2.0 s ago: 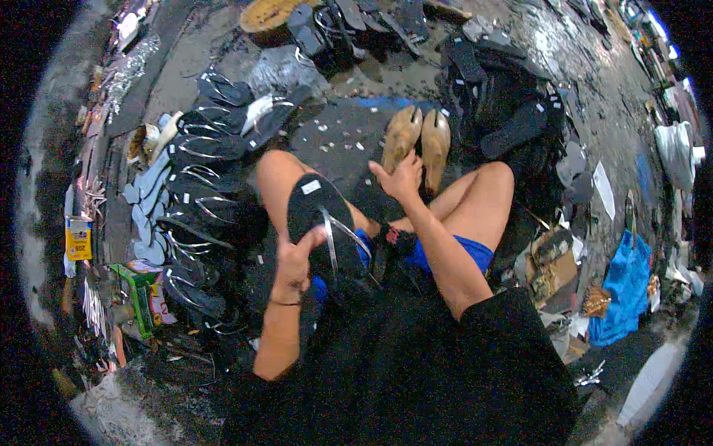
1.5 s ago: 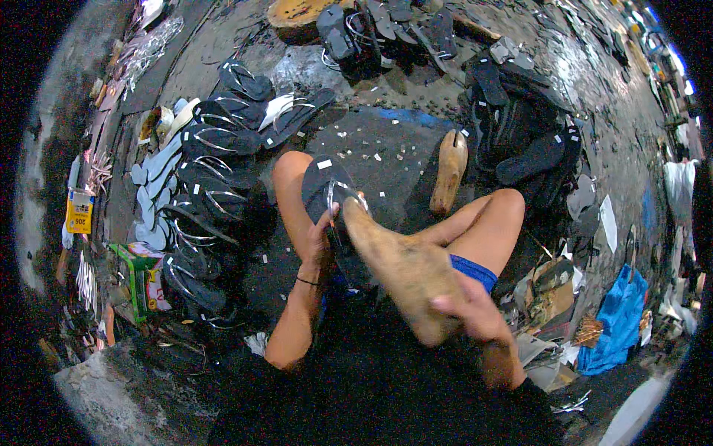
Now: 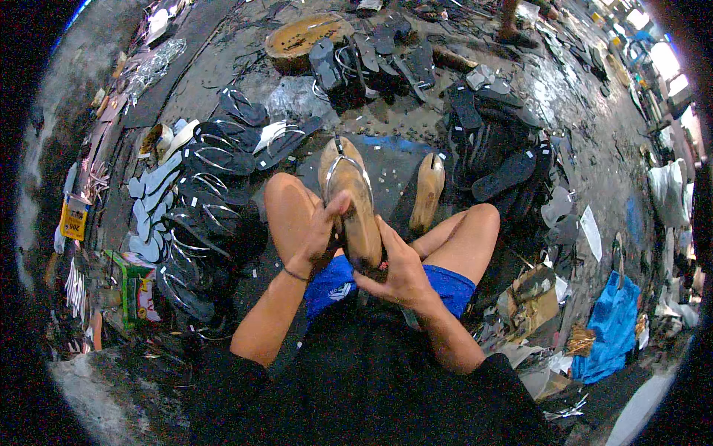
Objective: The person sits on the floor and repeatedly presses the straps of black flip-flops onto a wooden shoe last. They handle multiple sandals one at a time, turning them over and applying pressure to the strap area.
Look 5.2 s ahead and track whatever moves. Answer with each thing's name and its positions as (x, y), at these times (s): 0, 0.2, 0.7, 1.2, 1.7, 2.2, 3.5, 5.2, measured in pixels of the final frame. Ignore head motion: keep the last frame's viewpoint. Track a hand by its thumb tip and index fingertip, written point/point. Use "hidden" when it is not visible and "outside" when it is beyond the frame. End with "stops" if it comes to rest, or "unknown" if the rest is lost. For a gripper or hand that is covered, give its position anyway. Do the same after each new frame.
wooden shoe last: (352, 203) (363, 259) (358, 266) (429, 287) (435, 294) hidden (392, 186) hidden
wooden shoe last: (428, 193) (428, 193) (428, 193) (428, 193) (428, 193) (428, 193) (428, 193) (416, 222)
black flip-flop with silver straps: (343, 201) (366, 239) (365, 249) (409, 264) (412, 261) (373, 230) (255, 108) (255, 108)
black flip-flop with silver straps: (289, 143) (289, 143) (289, 143) (289, 143) (289, 143) (289, 143) (297, 143) (354, 245)
left hand: (344, 201)/(356, 194) (331, 298)/(355, 230) (326, 330)/(353, 245) (376, 262)/(369, 272) (369, 326)/(360, 337) (351, 282)/(347, 247) (275, 155)/(276, 160) (356, 240)/(370, 235)
right hand: (362, 271)/(379, 223) (382, 280)/(370, 275) (389, 319)/(380, 320) (446, 301)/(411, 277) (448, 326)/(414, 301) (360, 282)/(378, 238) (395, 212)/(413, 187) (442, 244)/(426, 239)

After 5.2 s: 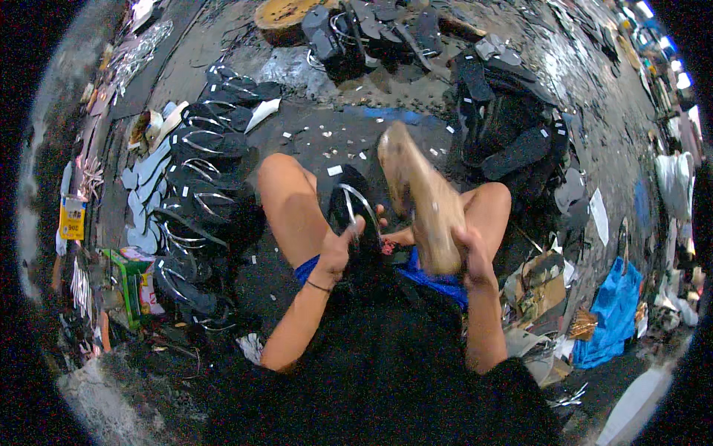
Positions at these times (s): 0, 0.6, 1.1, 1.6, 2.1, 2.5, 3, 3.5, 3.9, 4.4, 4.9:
wooden shoe last: (424, 201) (330, 219) (347, 195) (316, 212) (294, 240) (297, 190) (388, 247) (401, 254) (394, 245) (383, 210) (373, 182)
black flip-flop with silver straps: (356, 223) (318, 216) (342, 195) (317, 198) (316, 229) (314, 184) (380, 229) (391, 233) (376, 223) (378, 222) (361, 180)
left hand: (359, 221)/(373, 214) (295, 219)/(338, 202) (311, 207)/(348, 195) (310, 208)/(311, 173) (322, 231)/(315, 199) (315, 229)/(300, 193) (352, 249)/(356, 231) (370, 250)/(376, 239) (364, 254)/(371, 242) (349, 266)/(346, 240) (341, 160)/(345, 149)
right hand: (452, 224)/(434, 217) (338, 257)/(354, 214) (360, 234)/(377, 187) (359, 281)/(369, 224) (358, 288)/(339, 289) (344, 289)/(369, 216) (438, 281)/(397, 248) (452, 304)/(407, 263) (446, 324)/(404, 257) (356, 266)/(380, 225) (389, 243)/(421, 192)

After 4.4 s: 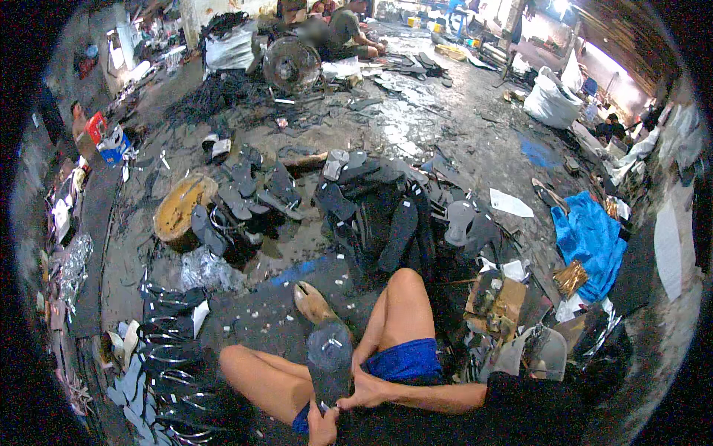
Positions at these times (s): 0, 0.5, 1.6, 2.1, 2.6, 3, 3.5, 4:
wooden shoe last: (332, 352) (313, 334) (344, 291) (344, 291) (344, 291) (344, 291) (344, 291) (365, 310)
black flip-flop with silver straps: (331, 362) (288, 345) (322, 331) (213, 303) (165, 312) stops
black flip-flop with silver straps: (278, 205) (278, 205) (278, 205) (278, 205) (280, 271) (311, 389) (323, 401) (302, 374)
left hand: (333, 404)/(319, 387) (270, 337)/(271, 325) (313, 346)/(325, 340) (230, 322)/(228, 317) (267, 301)/(247, 297) (338, 411)/(329, 392) (329, 410)/(309, 400) (312, 373)/(324, 359)
right hand: (333, 401)/(333, 363) (333, 374)/(332, 329) (303, 298)/(302, 293) (303, 245)/(301, 226) (334, 302)/(332, 288) (381, 403)/(339, 385) (360, 388)/(337, 374) (374, 324)/(367, 320)

